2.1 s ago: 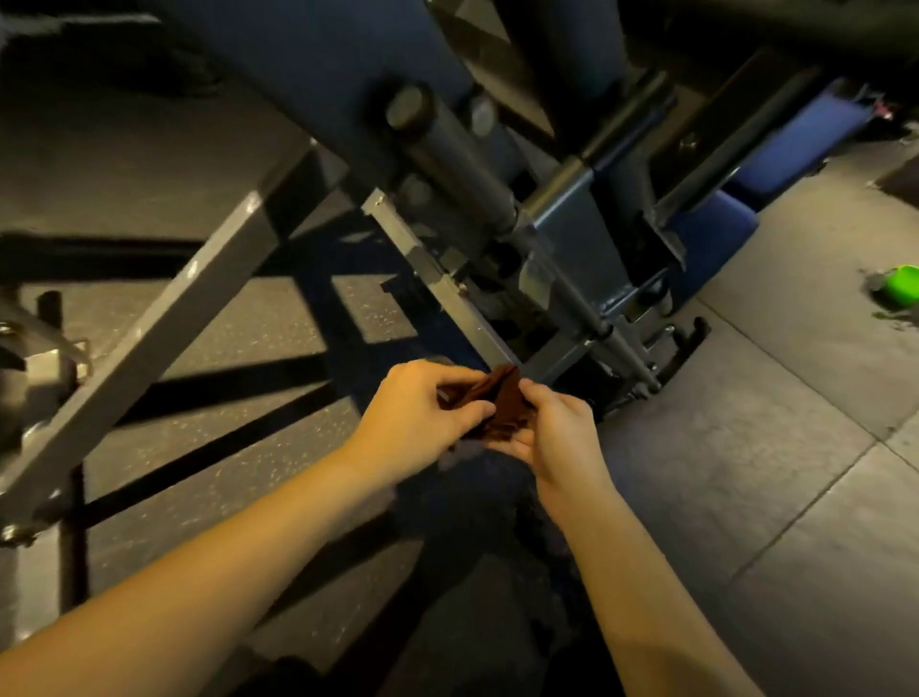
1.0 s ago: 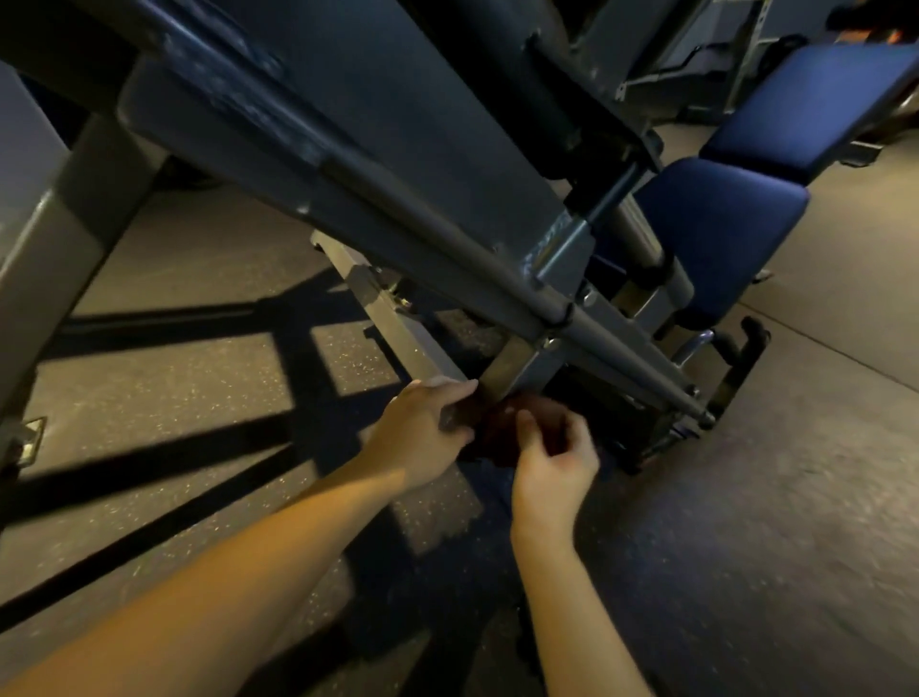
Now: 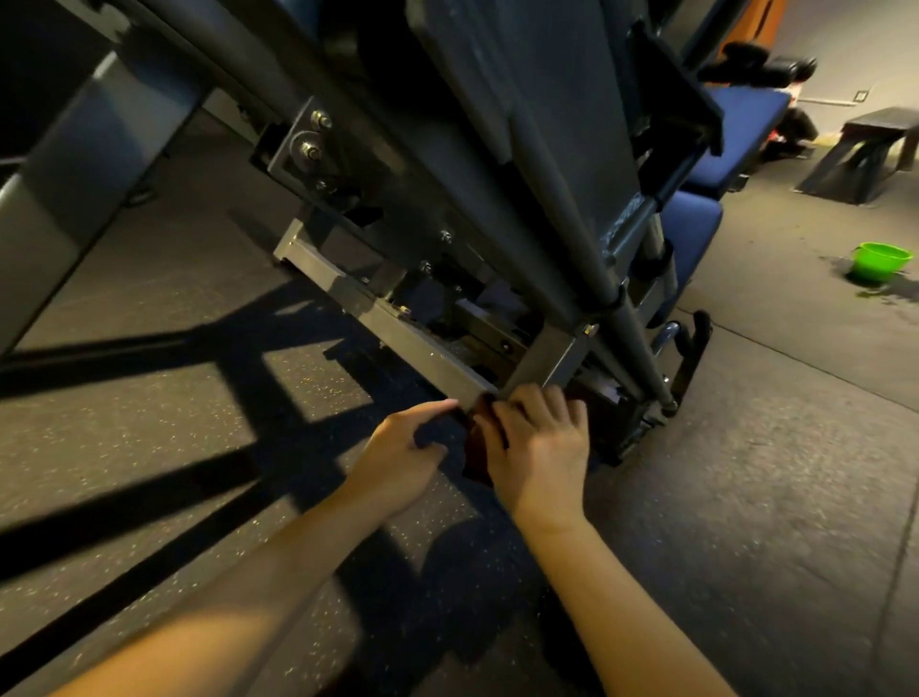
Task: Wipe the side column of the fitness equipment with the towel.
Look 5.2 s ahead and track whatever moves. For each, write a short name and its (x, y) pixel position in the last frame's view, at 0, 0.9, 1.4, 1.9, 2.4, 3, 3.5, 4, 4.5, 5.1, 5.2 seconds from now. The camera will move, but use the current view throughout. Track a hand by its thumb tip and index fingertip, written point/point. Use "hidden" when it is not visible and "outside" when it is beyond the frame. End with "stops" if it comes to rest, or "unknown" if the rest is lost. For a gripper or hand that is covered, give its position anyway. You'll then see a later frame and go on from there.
reddish-brown towel: (481, 438) (447, 355) (415, 343) (472, 375) (406, 355) (150, 211) outside outside outside outside outside
left hand: (440, 440)/(457, 393) (438, 372)/(426, 343) (406, 357)/(399, 338) (448, 389)/(455, 362) (387, 373)/(395, 340) (56, 285)/(28, 245) outside outside outside outside outside
right hand: (490, 413)/(500, 412) (516, 388)/(513, 370) (512, 395)/(505, 379) (511, 397)/(503, 379) (401, 363)/(418, 344) (150, 186)/(160, 152) (17, 285)/outside (0, 299)/outside outside outside outside

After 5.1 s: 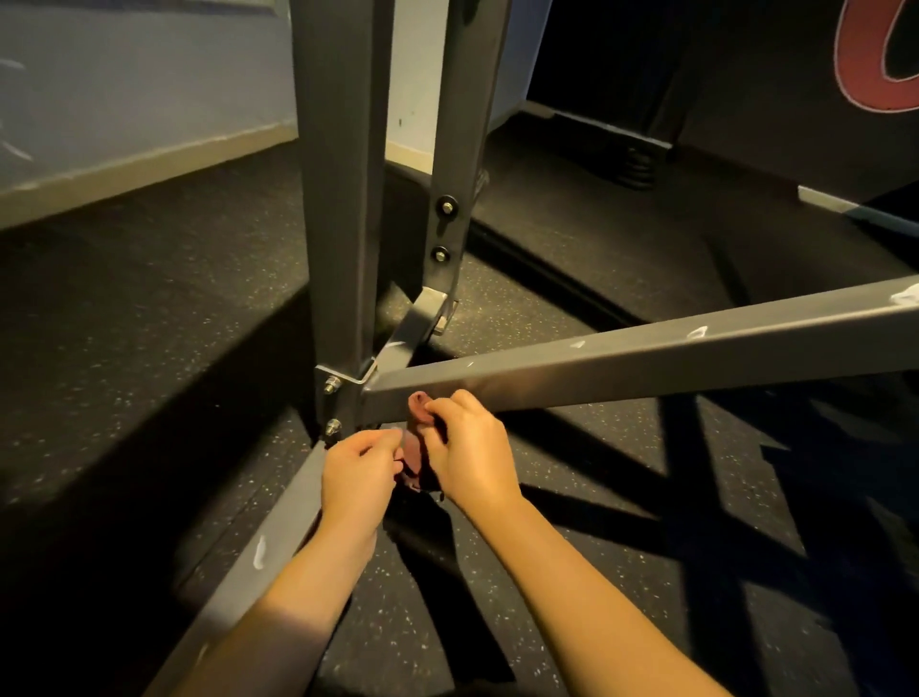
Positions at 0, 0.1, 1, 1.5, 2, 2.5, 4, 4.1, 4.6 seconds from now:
reddish-brown towel: (418, 443) (431, 424) (473, 357) (467, 355) (505, 351) (545, 341) (875, 277) (798, 285) (857, 278)
left hand: (396, 434)/(411, 438) (412, 408)/(428, 413) (474, 370)/(493, 339) (470, 376)/(487, 335) (502, 379)/(531, 336) (537, 361)/(573, 321) (882, 324)/(871, 279) (799, 316)/(797, 279) (858, 310)/(863, 271)
right hand: (426, 426)/(423, 409) (446, 417)/(435, 389) (623, 396)/(625, 394) (684, 396)/(733, 370) (789, 389)/(899, 355) (798, 388)/(911, 347) outside outside outside

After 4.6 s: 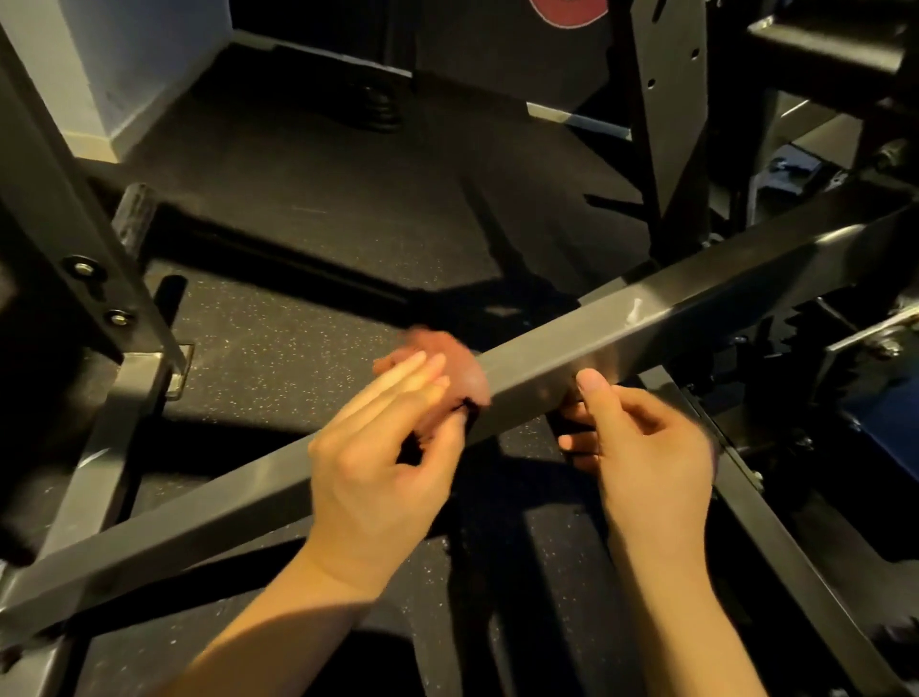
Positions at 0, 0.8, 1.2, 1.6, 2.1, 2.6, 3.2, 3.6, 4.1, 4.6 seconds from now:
reddish-brown towel: (438, 374) (423, 390) (477, 362) (535, 350) (534, 346) (462, 340) (807, 213) outside hidden hidden
left hand: (446, 405)/(440, 368) (434, 433)/(432, 385) (474, 412)/(477, 357) (527, 401)/(540, 349) (529, 385)/(543, 338) (477, 337)/(481, 354) (821, 282)/(844, 232) outside unknown
right hand: (590, 374)/(578, 388) (660, 362)/(730, 320) (622, 363)/(758, 280) (622, 359)/(757, 283) (619, 360)/(753, 284) (618, 361)/(751, 286) (877, 204)/(798, 207) outside unknown

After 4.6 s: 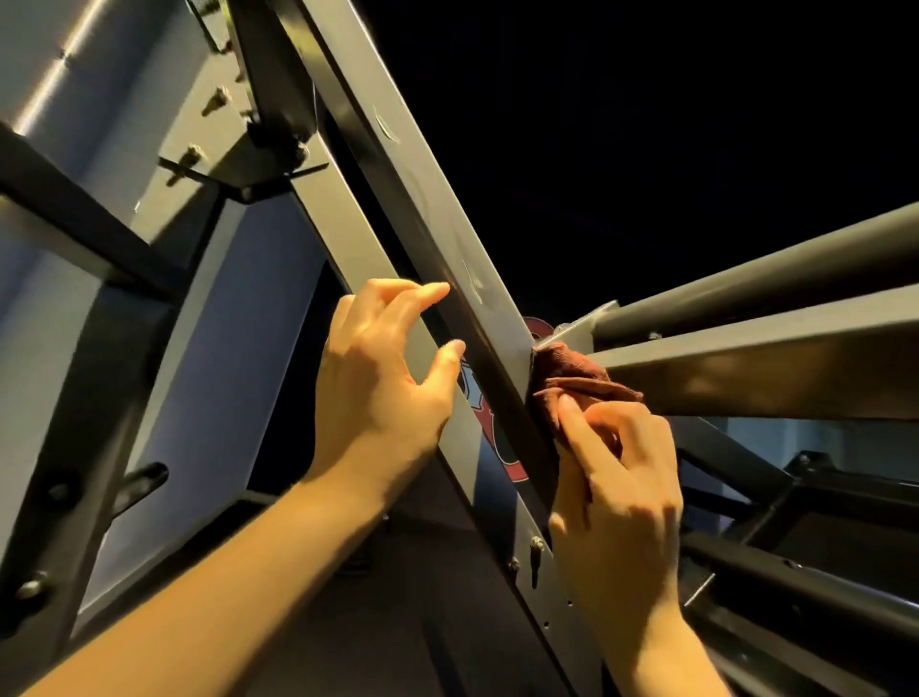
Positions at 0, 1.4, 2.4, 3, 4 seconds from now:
reddish-brown towel: (574, 391) (509, 290) (437, 166) (374, 46) outside
left hand: (459, 340)/(439, 290) (402, 236)/(386, 161) (311, 107)/(320, 23) (294, 84)/(319, 25) (215, 9)/outside
right hand: (572, 442)/(577, 399) (489, 347)/(502, 296) (433, 239)/(426, 172) (374, 108)/(367, 66) (296, 10)/outside

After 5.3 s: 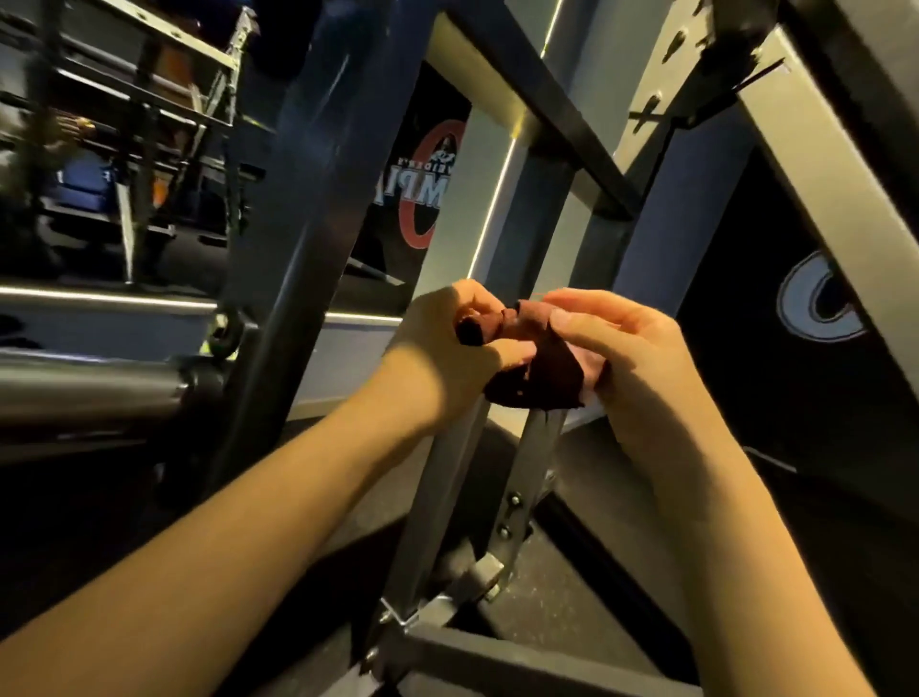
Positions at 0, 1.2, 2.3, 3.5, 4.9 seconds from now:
reddish-brown towel: (534, 356) outside outside outside (102, 605)
left hand: (525, 344)/(509, 324) outside (89, 672)/(97, 658) (83, 674)/(99, 649) (125, 565)/(127, 543)
right hand: (547, 318)/(545, 303) outside (128, 680)/(190, 646) (140, 673)/(186, 649) (188, 554)/(205, 543)

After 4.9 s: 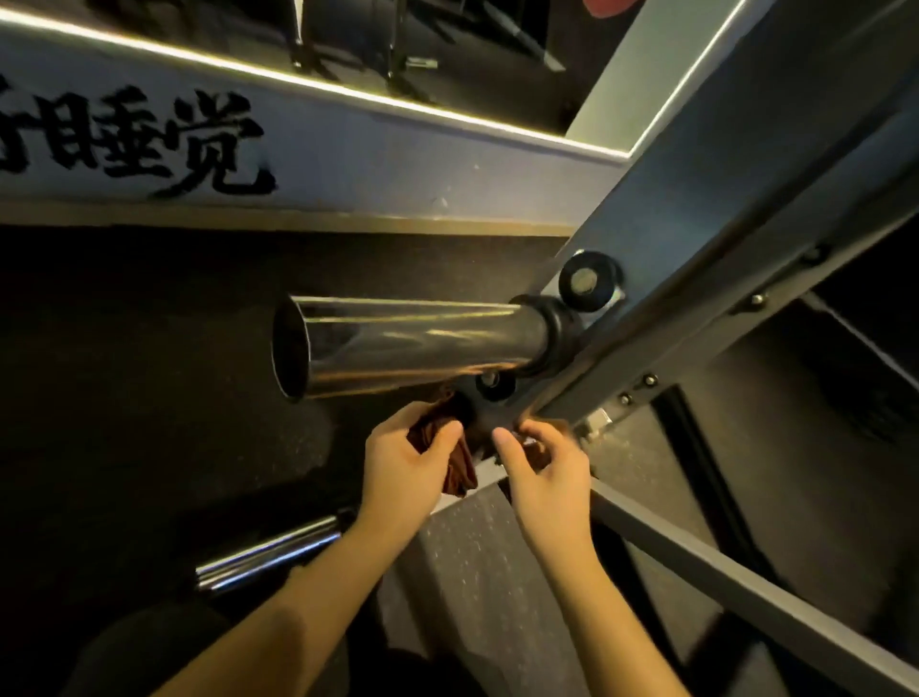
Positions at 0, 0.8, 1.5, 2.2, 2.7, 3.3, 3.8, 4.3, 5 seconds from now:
reddish-brown towel: (448, 446) (583, 305) (695, 230) (635, 186) outside (622, 136) outside outside outside
left hand: (456, 422)/(457, 408) (571, 230)/(606, 216) outside outside outside outside outside outside outside
right hand: (497, 428)/(502, 419) (664, 290)/(588, 333) (704, 227)/(719, 243) (661, 172)/(674, 233) outside/(901, 12) (641, 128)/(643, 155) outside outside outside

